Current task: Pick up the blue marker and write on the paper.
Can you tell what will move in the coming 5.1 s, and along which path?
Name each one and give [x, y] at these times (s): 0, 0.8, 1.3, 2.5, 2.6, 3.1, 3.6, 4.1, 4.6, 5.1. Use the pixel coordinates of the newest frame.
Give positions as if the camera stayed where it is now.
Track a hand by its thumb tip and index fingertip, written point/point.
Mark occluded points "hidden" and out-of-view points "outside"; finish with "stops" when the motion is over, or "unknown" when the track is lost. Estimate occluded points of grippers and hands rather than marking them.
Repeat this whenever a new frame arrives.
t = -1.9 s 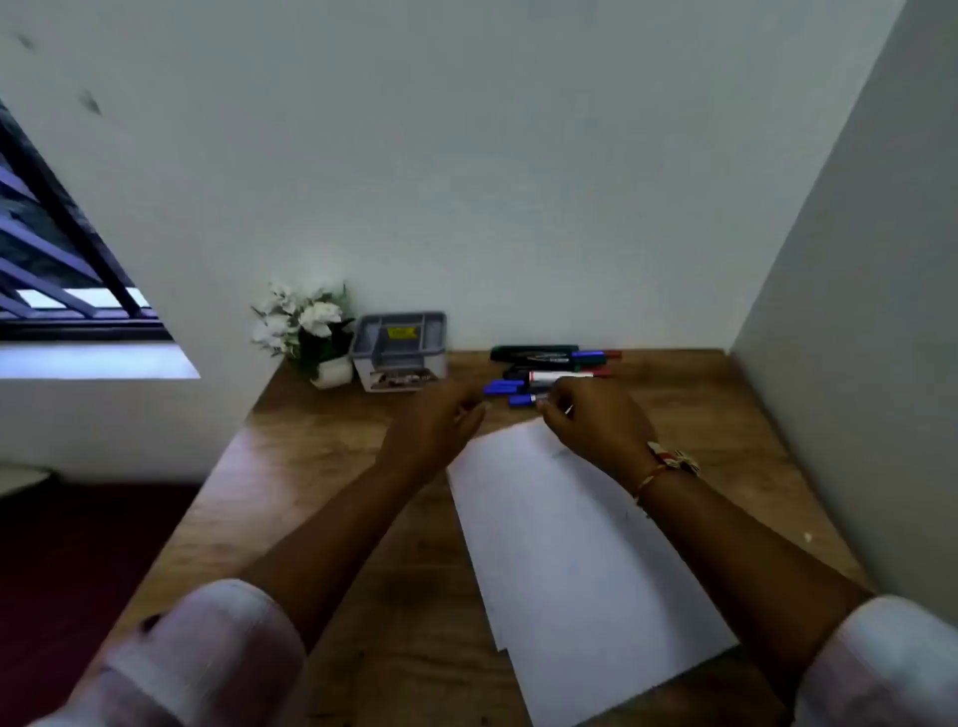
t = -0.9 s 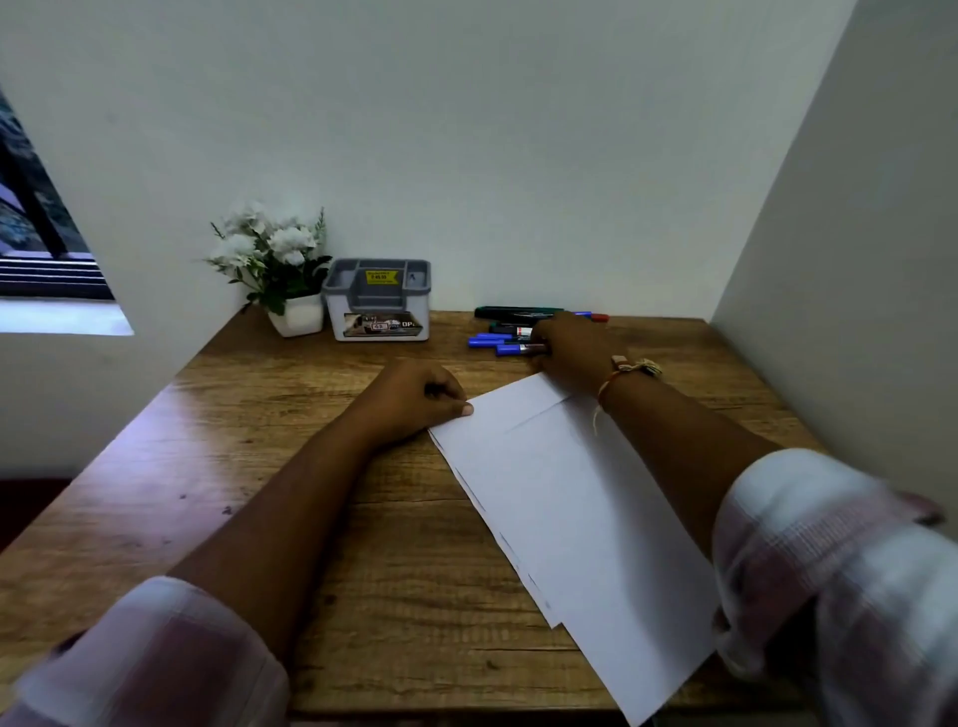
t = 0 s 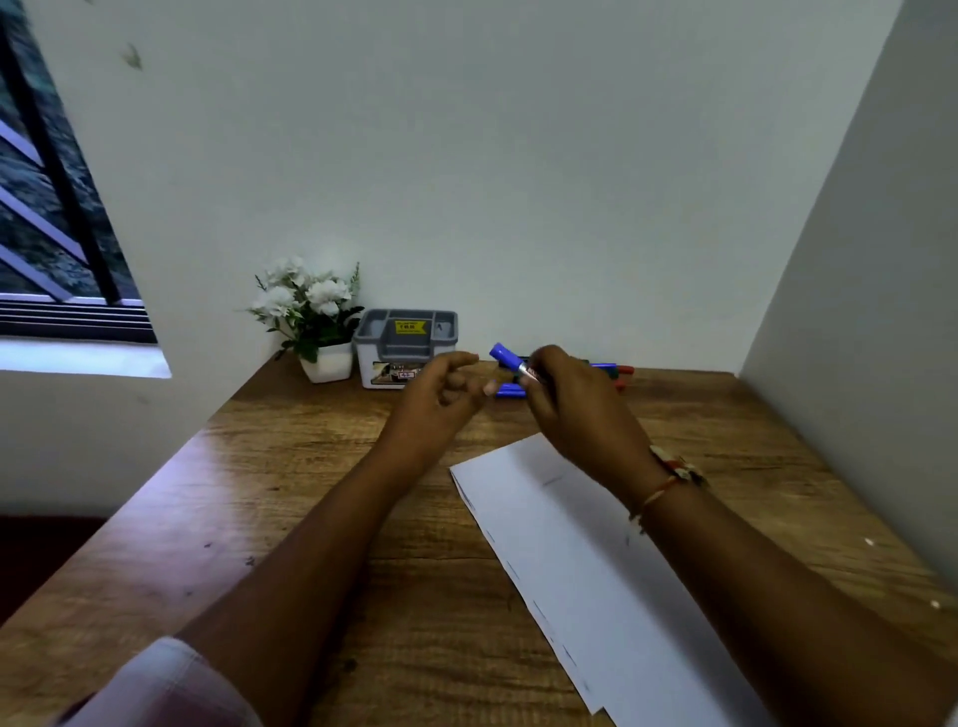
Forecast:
thick black marker with blue ends: [527, 373] [514, 406] [537, 456] [522, 453] [522, 452] [523, 450] [528, 448] [528, 448] [532, 445] [535, 443]
wide blue marker cap: [506, 357] [504, 400] hidden [429, 454] stops
left hand: [493, 381]/[480, 358] [499, 393]/[506, 400] [451, 429]/[463, 441] [455, 471]/[475, 463] stops
right hand: [528, 375]/[527, 372] [511, 403]/[494, 407] [529, 415]/[502, 405] [482, 468]/[480, 471] [481, 467]/[480, 471] [479, 464]/[482, 477] [486, 461]/[490, 475] [489, 464]/[491, 475] [493, 459]/[495, 470] [495, 455]/[499, 465]

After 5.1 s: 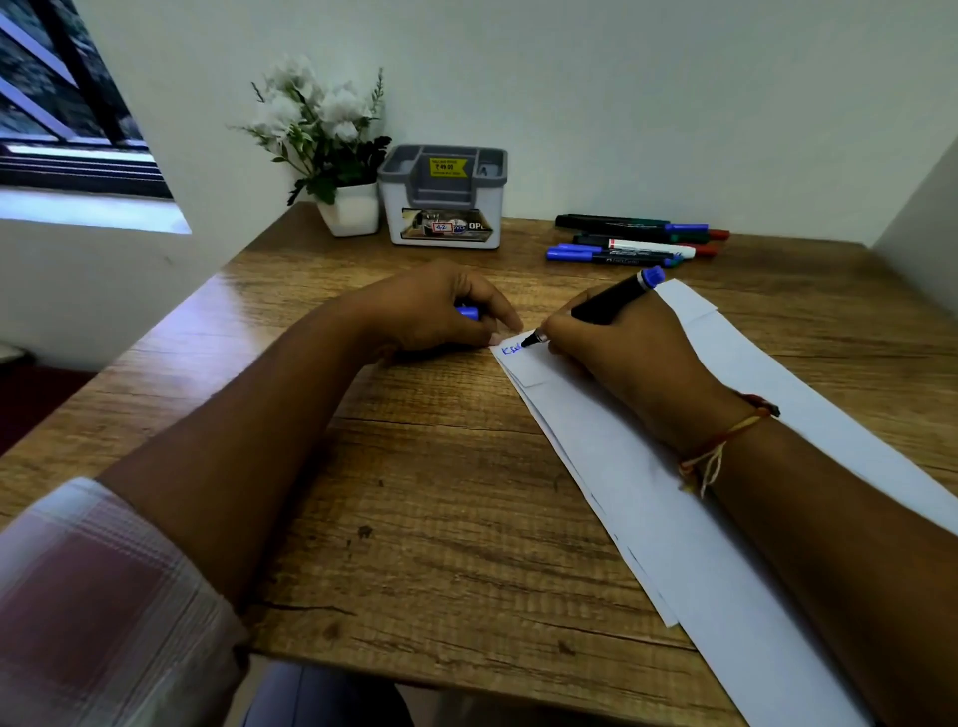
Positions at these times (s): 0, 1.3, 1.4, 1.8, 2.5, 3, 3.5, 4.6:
thick black marker with blue ends: [602, 306] [609, 301] [608, 303] [613, 300] [620, 299] [649, 265] [598, 273] [594, 261]
wide blue marker cap: [469, 312] [469, 312] [468, 311] [468, 312] [470, 313] [493, 257] [490, 256] [522, 241]
left hand: [498, 338]/[522, 324] [499, 339]/[524, 324] [500, 340]/[523, 325] [499, 340]/[524, 326] [500, 340]/[523, 324] [500, 264]/[512, 259] [496, 232]/[505, 249] [514, 219]/[525, 229]
right hand: [549, 319]/[553, 332] [554, 316]/[556, 326] [555, 317]/[557, 328] [555, 313]/[560, 327] [567, 306]/[568, 318] [601, 243]/[591, 246] [566, 260]/[544, 253] [576, 253]/[571, 237]

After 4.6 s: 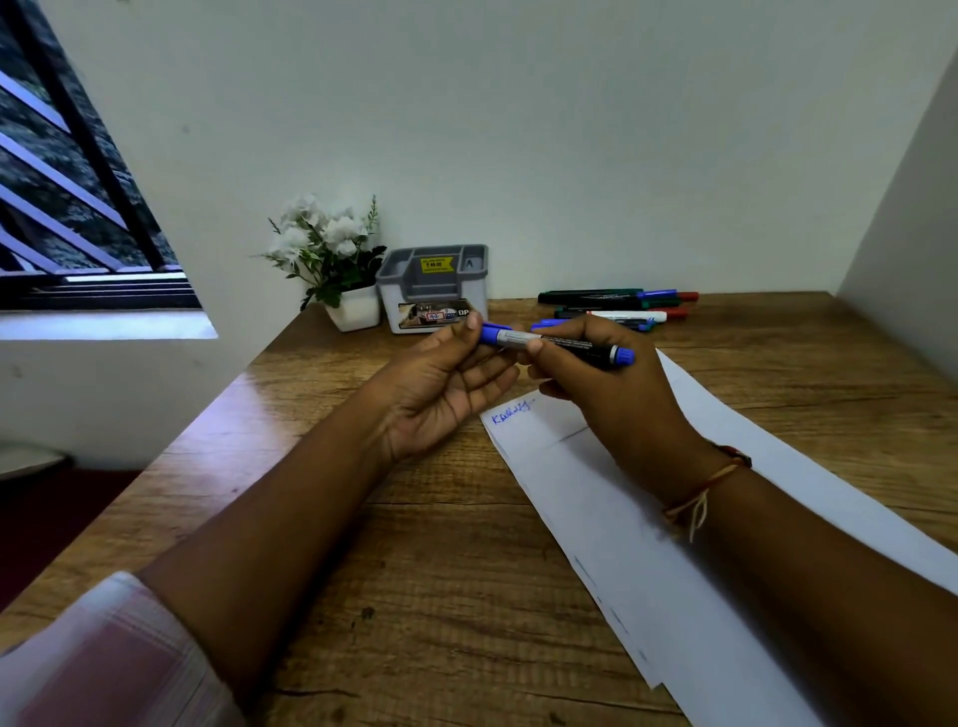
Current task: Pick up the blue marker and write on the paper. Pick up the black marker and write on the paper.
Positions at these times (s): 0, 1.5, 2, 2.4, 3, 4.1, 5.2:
thick black marker with blue ends: [557, 346] [417, 267] [413, 274] stops
slim black marker with blue and green end: [592, 329] [592, 329] [592, 329] [592, 329] [573, 332] [554, 346] [601, 359]
wide blue marker cap: [494, 334] [406, 244] [405, 260] stops
slim blue marker cap: [546, 334] [546, 334] [546, 334] [546, 334] [537, 333] [541, 332] [479, 388]
left hand: [484, 318]/[497, 322] [409, 250]/[405, 244] [489, 330]/[486, 328] [515, 364]/[514, 362] [517, 357]/[510, 343] [537, 322]/[549, 323] [525, 427]/[534, 394]
right hand: [538, 343]/[530, 331] [533, 333]/[530, 337] [529, 347]/[526, 348] [614, 320]/[605, 320] [578, 327]/[580, 323] [556, 347]/[537, 363] [557, 380]/[549, 396]

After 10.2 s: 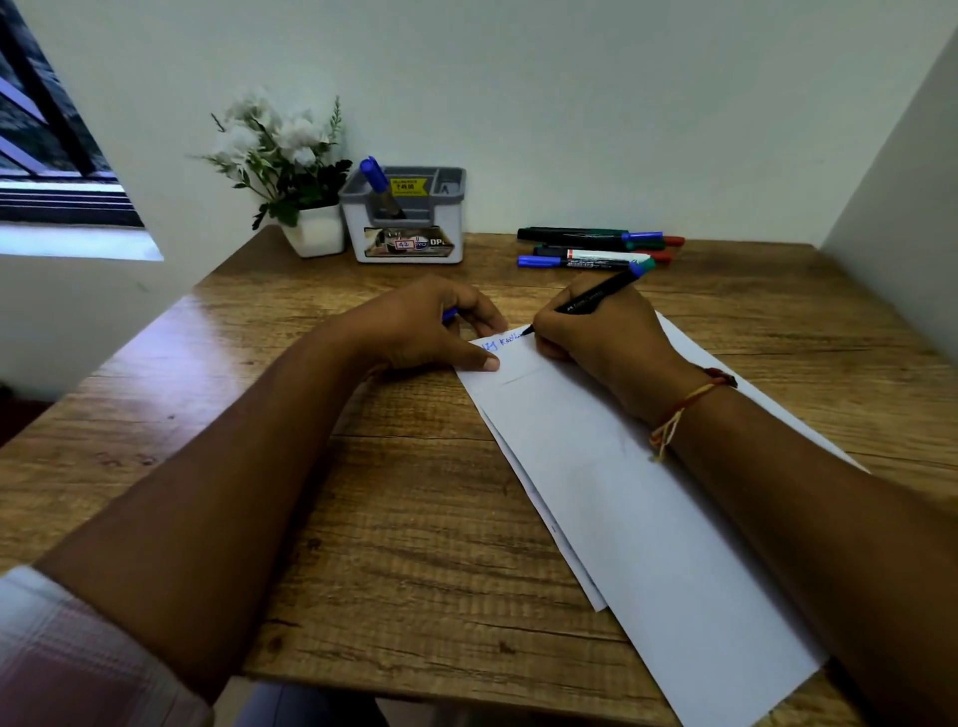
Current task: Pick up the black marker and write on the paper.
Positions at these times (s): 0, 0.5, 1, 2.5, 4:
slim black marker with blue and green end: [593, 295] [595, 293] [596, 293] [609, 287] [550, 276]
slim blue marker cap: [451, 315] [450, 315] [450, 316] [450, 314] [477, 256]
left hand: [498, 362]/[509, 327] [500, 360]/[511, 328] [499, 360]/[509, 326] [497, 361]/[506, 326] [457, 225]/[488, 248]
right hand: [548, 323]/[545, 336] [549, 323]/[547, 333] [550, 320]/[548, 331] [560, 311]/[558, 319] [529, 278]/[539, 262]

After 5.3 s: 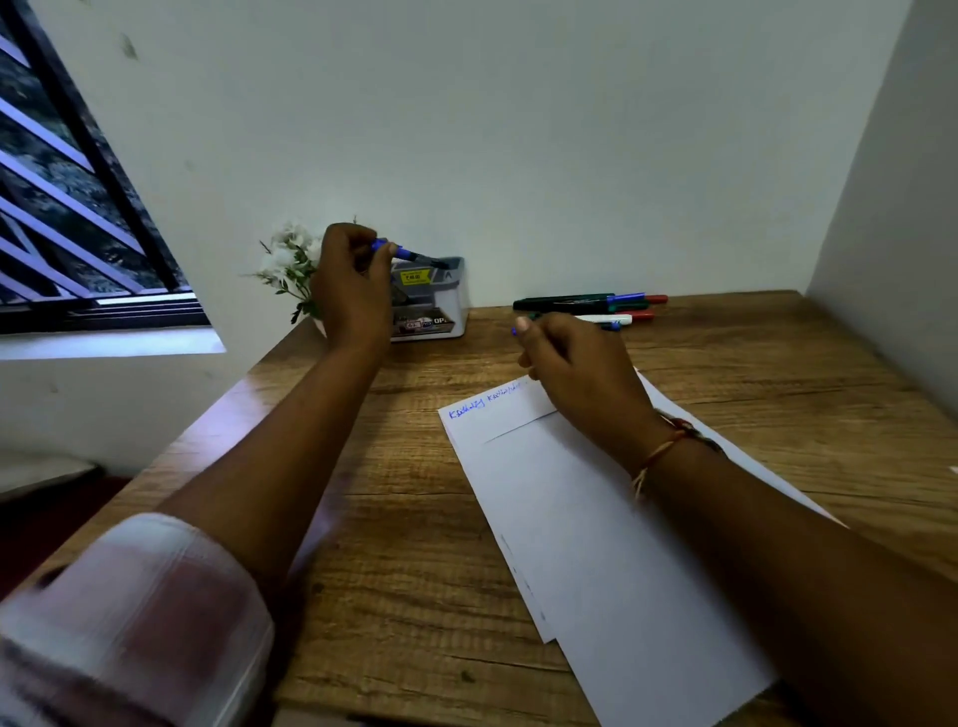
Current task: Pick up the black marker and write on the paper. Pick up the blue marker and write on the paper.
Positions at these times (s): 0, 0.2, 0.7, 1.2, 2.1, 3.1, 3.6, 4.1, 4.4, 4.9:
slim black marker with blue and green end: [412, 256] [426, 265] [443, 275] stops
slim black marker with blue and green end: [566, 327] [566, 327] [566, 327] [566, 327] [549, 306] [593, 340] [620, 329] [583, 332] [582, 353] [585, 355]
slim blue marker cap: [389, 249] [419, 257] [442, 273] stops
slim blue marker cap: [527, 329] [527, 329] [527, 329] [527, 329] [509, 307] [533, 351] [503, 331] [485, 370] [488, 384] [487, 385]
left hand: [389, 247]/[376, 239] [418, 256]/[414, 248] [461, 330]/[461, 324] [475, 363]/[472, 352] [484, 350]/[476, 326] [534, 364]/[534, 348] [500, 342]/[505, 322] [514, 390]/[509, 373] [519, 407]/[519, 380] [520, 406]/[520, 380]
right hand: [521, 315]/[527, 354] [518, 324]/[531, 360] [515, 355]/[523, 367] [615, 334]/[602, 332] [563, 319]/[568, 308] [553, 329]/[546, 339] [574, 304]/[550, 331] [542, 335]/[539, 346] [547, 363]/[541, 373] [548, 377]/[542, 382]

